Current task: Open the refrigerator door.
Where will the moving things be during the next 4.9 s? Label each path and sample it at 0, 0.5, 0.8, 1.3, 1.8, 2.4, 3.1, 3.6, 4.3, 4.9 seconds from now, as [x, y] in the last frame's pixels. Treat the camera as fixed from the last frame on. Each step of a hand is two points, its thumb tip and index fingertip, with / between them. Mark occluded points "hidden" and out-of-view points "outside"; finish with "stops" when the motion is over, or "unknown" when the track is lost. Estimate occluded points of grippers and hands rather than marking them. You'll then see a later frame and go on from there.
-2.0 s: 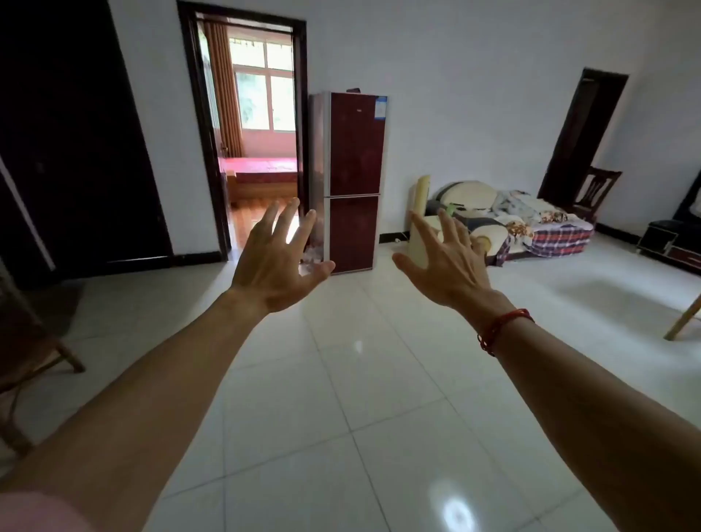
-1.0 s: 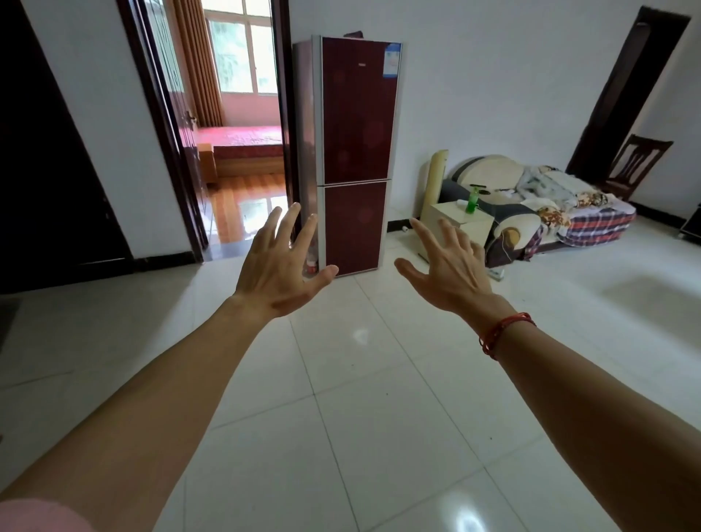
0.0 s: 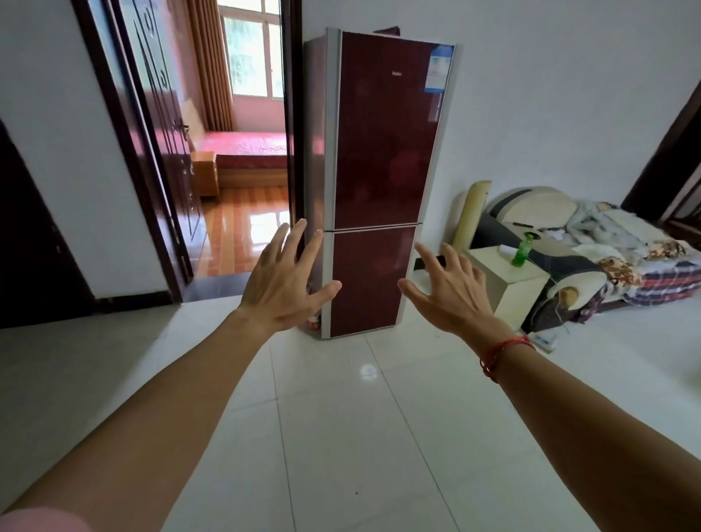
maroon upper refrigerator door: [387, 135] [387, 135] [387, 135] [387, 135] [387, 135] [387, 135] [391, 126] [389, 125] [393, 127] [417, 141]
left hand: [337, 278]/[316, 231] [330, 222]/[318, 193] [334, 189]/[322, 168] [331, 169]/[321, 151] [323, 149]/[317, 133] [328, 138]/[320, 125] [330, 114]/[330, 113] [331, 116]/[330, 116] [350, 131]/[347, 123] [370, 148]/[372, 139]
right hand: [400, 278]/[418, 240] [372, 220]/[384, 196] [367, 193]/[377, 173] [357, 173]/[366, 157] [345, 150]/[356, 135] [342, 147]/[354, 129] [335, 150]/[351, 128] [335, 151]/[351, 128] [336, 151]/[371, 136] [380, 167]/[400, 152]

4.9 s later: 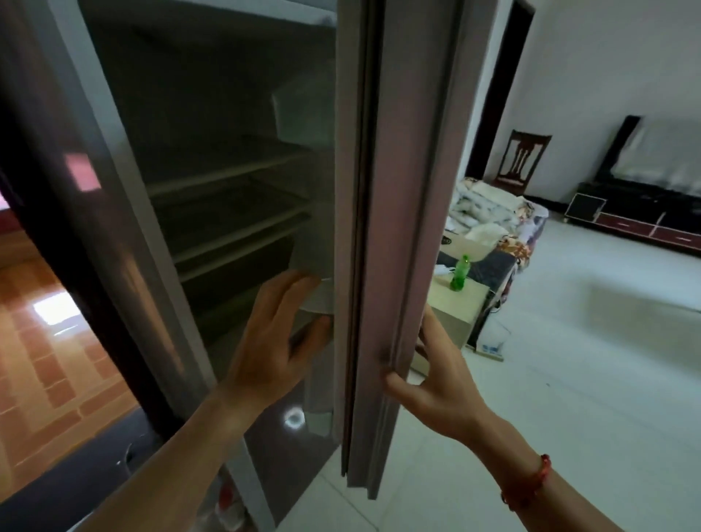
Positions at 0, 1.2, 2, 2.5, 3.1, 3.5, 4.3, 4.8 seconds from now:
maroon upper refrigerator door: [394, 225] [482, 189] [475, 169] [475, 166] [483, 163] [494, 158] stops
left hand: [328, 317]/[317, 277] [485, 300]/[501, 265] [516, 251]/[524, 225] [519, 239]/[518, 218] [507, 228]/[496, 197] [431, 219]/[412, 187] [332, 223]/[309, 188] [406, 220]/[390, 185]
right hand: [380, 365]/[402, 290] [552, 300]/[609, 271] [591, 215]/[611, 211] [584, 195]/[592, 200] [563, 196]/[587, 183] [482, 202]/[502, 173] [391, 219]/[401, 178] [452, 227]/[475, 186]

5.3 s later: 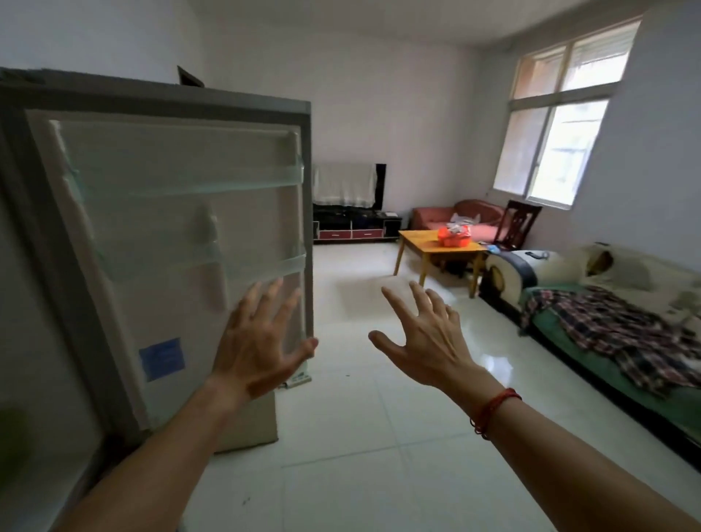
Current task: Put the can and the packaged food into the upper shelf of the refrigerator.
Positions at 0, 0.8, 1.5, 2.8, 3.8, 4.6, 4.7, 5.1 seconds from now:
left hand: [315, 337]/[295, 289] [509, 339]/[484, 299] [508, 314]/[487, 286] [495, 234]/[485, 224] [479, 216]/[471, 211] [479, 208]/[472, 205] [478, 208]/[471, 205] [470, 205]/[463, 203]
right hand: [375, 330]/[386, 286] [581, 347]/[592, 308] [560, 319]/[570, 290] [520, 238]/[526, 227] [495, 220]/[498, 215] [489, 214]/[490, 210] [487, 214]/[489, 210] [478, 211]/[480, 207]

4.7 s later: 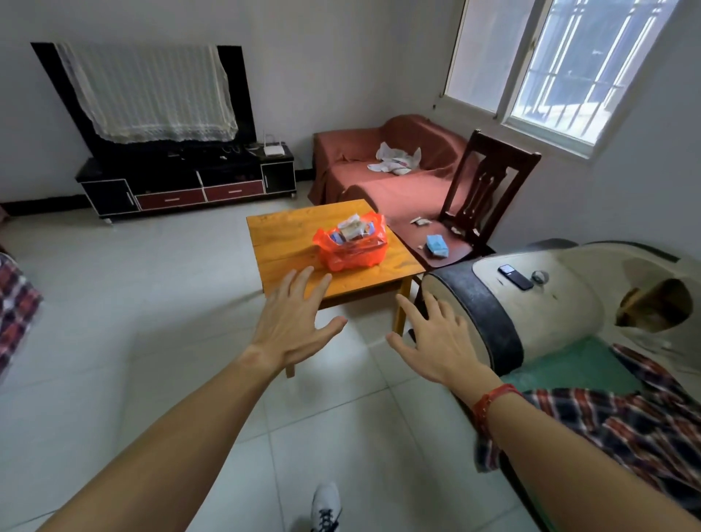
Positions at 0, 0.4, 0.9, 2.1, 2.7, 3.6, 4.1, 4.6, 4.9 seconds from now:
purple and blue can: [336, 237] [336, 237] [336, 237] [336, 237] [337, 237] [340, 240] [326, 187] [305, 104] [292, 66]
white and clear packet of brown food: [352, 227] [352, 227] [352, 227] [352, 227] [351, 226] [361, 219] [355, 169] [342, 91] [337, 59]
left hand: [343, 314]/[325, 272] [343, 233]/[331, 213] [343, 206]/[331, 194] [341, 215]/[328, 216] [342, 236]/[335, 238] [346, 236]/[329, 237] [335, 187]/[324, 183] [316, 106]/[302, 91] [300, 72]/[290, 52]
right hand: [388, 329]/[401, 291] [377, 247]/[386, 222] [371, 214]/[379, 197] [359, 210]/[365, 205] [355, 222]/[363, 223] [365, 221]/[369, 218] [361, 177]/[360, 167] [348, 103]/[349, 87] [343, 71]/[343, 57]

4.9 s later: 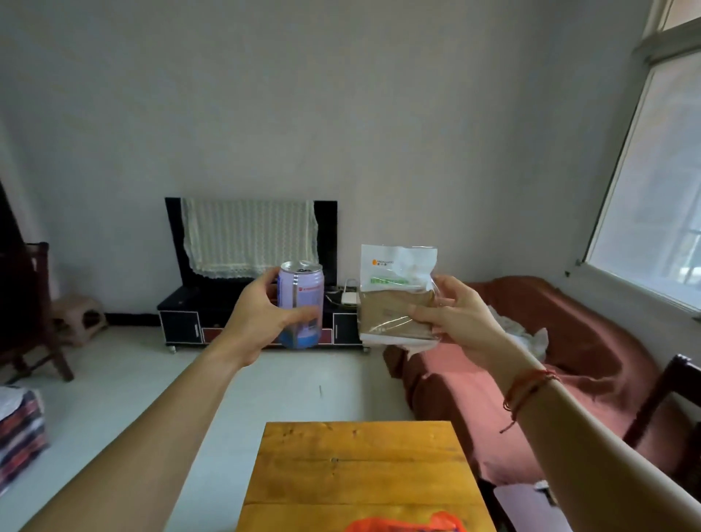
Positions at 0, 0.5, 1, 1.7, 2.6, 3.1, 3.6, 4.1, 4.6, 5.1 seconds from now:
purple and blue can: [300, 305] [261, 303] [95, 342] outside hidden hidden hidden hidden hidden hidden
white and clear packet of brown food: [398, 297] [370, 293] [244, 308] outside hidden hidden hidden hidden hidden hidden
left hand: [314, 318]/[303, 281] [277, 316]/[261, 273] [120, 355]/[89, 304] outside unknown
right hand: [409, 318]/[415, 286] [382, 311]/[388, 272] [260, 330]/[263, 285] outside unknown

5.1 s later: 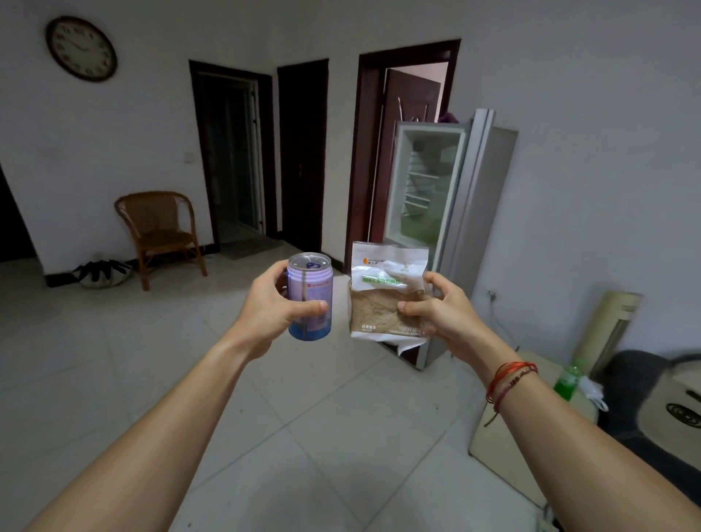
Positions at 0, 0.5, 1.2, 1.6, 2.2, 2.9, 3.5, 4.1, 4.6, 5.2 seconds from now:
purple and blue can: [310, 296] [309, 246] [326, 206] [338, 192] [374, 184] [403, 170] [422, 161] [434, 162] [441, 166] [441, 165]
white and clear packet of brown food: [389, 293] [362, 245] [360, 208] [366, 195] [398, 188] [423, 173] [441, 162] [452, 163] [457, 167] [457, 167]
left hand: [327, 306]/[312, 264] [319, 253]/[311, 226] [332, 211]/[327, 195] [342, 198]/[340, 184] [376, 188]/[377, 178] [404, 175]/[406, 166] [423, 164]/[425, 157] [436, 165]/[437, 158] [442, 169]/[443, 163] [442, 169]/[443, 162]
right hand: [397, 307]/[409, 277] [367, 254]/[373, 241] [362, 215]/[366, 203] [366, 199]/[371, 192] [398, 191]/[404, 186] [422, 176]/[429, 170] [441, 165]/[447, 159] [453, 166]/[458, 159] [456, 171]/[461, 164] [458, 173]/[462, 166]

